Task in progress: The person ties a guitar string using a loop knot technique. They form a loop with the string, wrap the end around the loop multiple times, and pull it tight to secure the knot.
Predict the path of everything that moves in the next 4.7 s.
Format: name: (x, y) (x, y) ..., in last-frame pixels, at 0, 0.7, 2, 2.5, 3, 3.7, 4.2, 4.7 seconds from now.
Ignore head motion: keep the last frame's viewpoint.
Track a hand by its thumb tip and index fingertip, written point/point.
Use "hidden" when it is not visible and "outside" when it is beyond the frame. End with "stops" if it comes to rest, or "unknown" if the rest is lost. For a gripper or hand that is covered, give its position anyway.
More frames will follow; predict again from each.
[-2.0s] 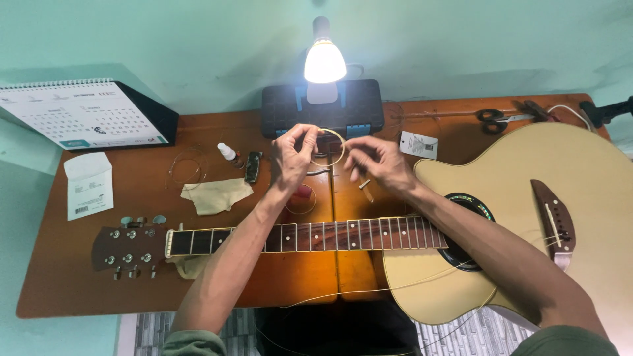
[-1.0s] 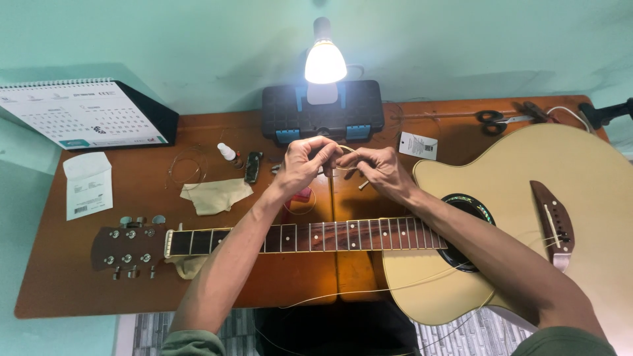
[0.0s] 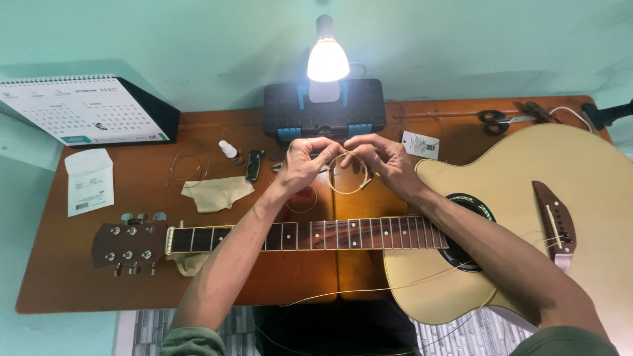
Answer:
coiled bronze guitar string: (347, 170) (338, 142) (336, 146) (342, 147) (339, 140) (343, 146) (340, 154) (342, 154)
left hand: (341, 144)/(345, 152) (324, 131)/(334, 141) (322, 131)/(331, 146) (329, 137)/(338, 152) (323, 131)/(334, 143) (335, 141)/(339, 136) (334, 148)/(339, 147) (339, 158)/(342, 158)
right hand: (351, 154)/(342, 143) (355, 149)/(359, 132) (362, 149)/(352, 149) (363, 145)/(361, 124) (367, 140)/(362, 133) (359, 151)/(351, 145) (369, 137)/(350, 137) (345, 161)/(341, 153)

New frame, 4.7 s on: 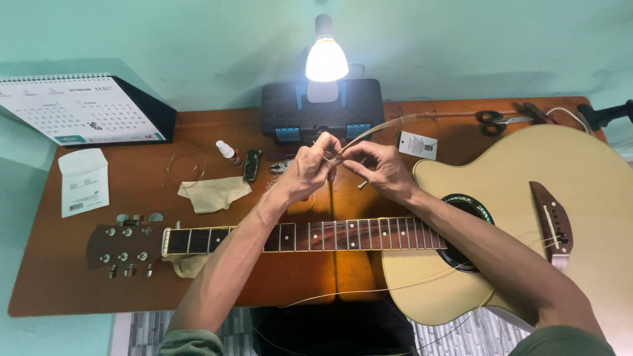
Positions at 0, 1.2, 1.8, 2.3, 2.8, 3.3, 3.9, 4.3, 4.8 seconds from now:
coiled bronze guitar string: (340, 154) (351, 162) (343, 154) (346, 163) (350, 156) (352, 167) (346, 156) (352, 161) (343, 158)
left hand: (338, 159)/(340, 158) (343, 159)/(349, 155) (337, 156)/(343, 149) (341, 157)/(346, 151) (334, 144)/(340, 147) (341, 180)/(356, 187) (347, 155)/(346, 177) (339, 155)/(351, 153) (335, 157)/(334, 158)
right hand: (343, 161)/(339, 153) (355, 147)/(354, 142) (347, 161)/(338, 154) (352, 162)/(341, 167) (360, 148)/(353, 142) (359, 144)/(352, 143) (348, 157)/(340, 155) (356, 153)/(350, 151) (355, 153)/(352, 144)

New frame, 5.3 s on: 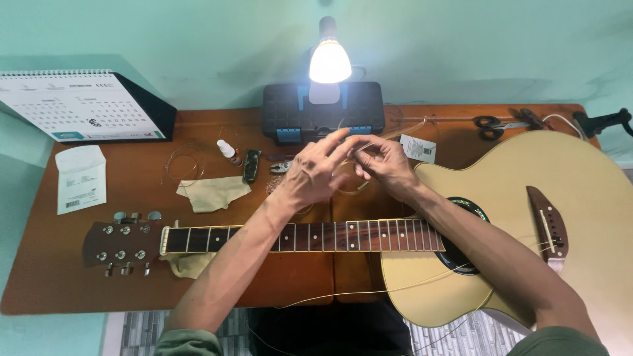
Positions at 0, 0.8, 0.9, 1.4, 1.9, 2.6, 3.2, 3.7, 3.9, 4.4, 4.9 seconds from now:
coiled bronze guitar string: (357, 161) (340, 165) (343, 163) (347, 159) (348, 163) (350, 156) (344, 157) (345, 147) (345, 149) (348, 156) (350, 156)
left hand: (340, 169)/(356, 139) (331, 159)/(344, 154) (335, 163)/(347, 155) (346, 164)/(347, 164) (347, 165)/(346, 174) (347, 159)/(354, 163) (340, 159)/(351, 157) (338, 154)/(349, 151) (340, 155)/(350, 149) (342, 153)/(336, 158) (342, 161)/(324, 167)
right hand: (352, 152)/(345, 142) (348, 166)/(356, 139) (351, 162)/(364, 135) (360, 148)/(361, 146) (351, 166)/(343, 152) (362, 143)/(366, 124) (351, 149)/(343, 146) (358, 142)/(349, 145) (357, 144)/(349, 142) (366, 140)/(370, 122) (370, 140)/(379, 113)

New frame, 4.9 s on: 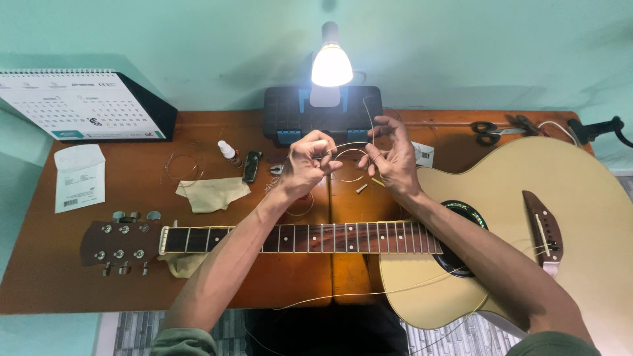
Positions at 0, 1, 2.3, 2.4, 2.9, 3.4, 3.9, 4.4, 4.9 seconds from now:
coiled bronze guitar string: (350, 159) (353, 172) (355, 148) (359, 149) (338, 138) (353, 145) (346, 150) (338, 135) (349, 148)
left hand: (342, 164)/(324, 169) (335, 173)/(361, 150) (332, 165)/(350, 153) (330, 168)/(356, 149) (325, 139)/(324, 115) (336, 150)/(347, 144) (333, 145)/(342, 147) (325, 138)/(334, 142) (336, 151)/(350, 140)
right hand: (369, 143)/(379, 117) (360, 169)/(350, 155) (382, 136)/(380, 135) (390, 139)/(380, 139) (367, 143)/(367, 130) (359, 151)/(365, 127) (362, 141)/(361, 146) (356, 151)/(355, 149) (355, 155)/(362, 142)

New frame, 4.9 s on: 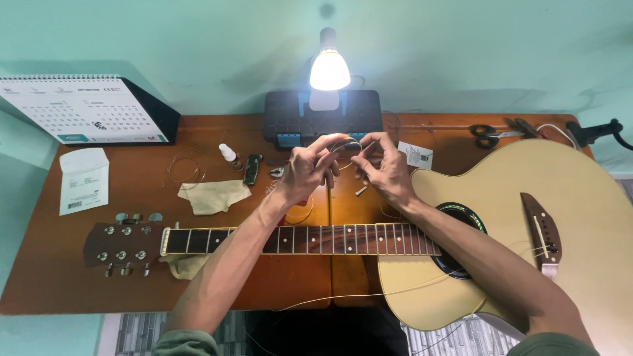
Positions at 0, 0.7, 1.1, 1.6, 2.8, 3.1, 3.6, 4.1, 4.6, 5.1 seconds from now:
coiled bronze guitar string: (347, 149) (346, 157) (333, 150) (332, 134) (343, 153) (345, 152) (345, 154) (338, 142) stops
left hand: (334, 152)/(347, 142) (334, 152)/(340, 144) (319, 140)/(327, 132) (310, 140)/(319, 126) (328, 164)/(340, 147) (327, 157)/(335, 143) (331, 157)/(342, 147) (321, 143)/(332, 137) stops
right hand: (353, 156)/(360, 143) (367, 141)/(362, 149) (368, 143)/(364, 143) (370, 148)/(359, 130) (350, 158)/(349, 171) (370, 143)/(362, 149) (386, 144)/(374, 135) (384, 142)/(372, 132) (371, 147)/(360, 137) (369, 148)/(358, 140)

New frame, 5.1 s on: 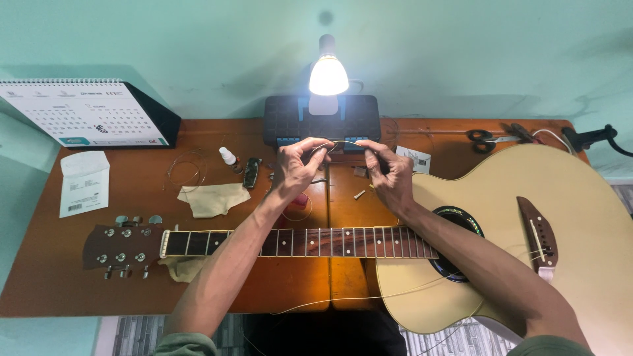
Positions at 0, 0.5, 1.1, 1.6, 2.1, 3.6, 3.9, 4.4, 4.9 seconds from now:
left hand: (323, 149)/(334, 145) (325, 151)/(336, 146) (328, 156)/(337, 149) (328, 158)/(339, 150) (331, 159)/(341, 152) (309, 159)/(327, 135) (310, 163)/(331, 142) (308, 161)/(320, 123) (328, 153)/(337, 134)
right hand: (368, 151)/(357, 144) (367, 151)/(356, 145) (366, 152)/(355, 146) (365, 152)/(354, 147) (365, 152)/(355, 146) (367, 152)/(355, 148) (367, 153)/(354, 148) (380, 145)/(367, 138) (383, 144)/(370, 134)

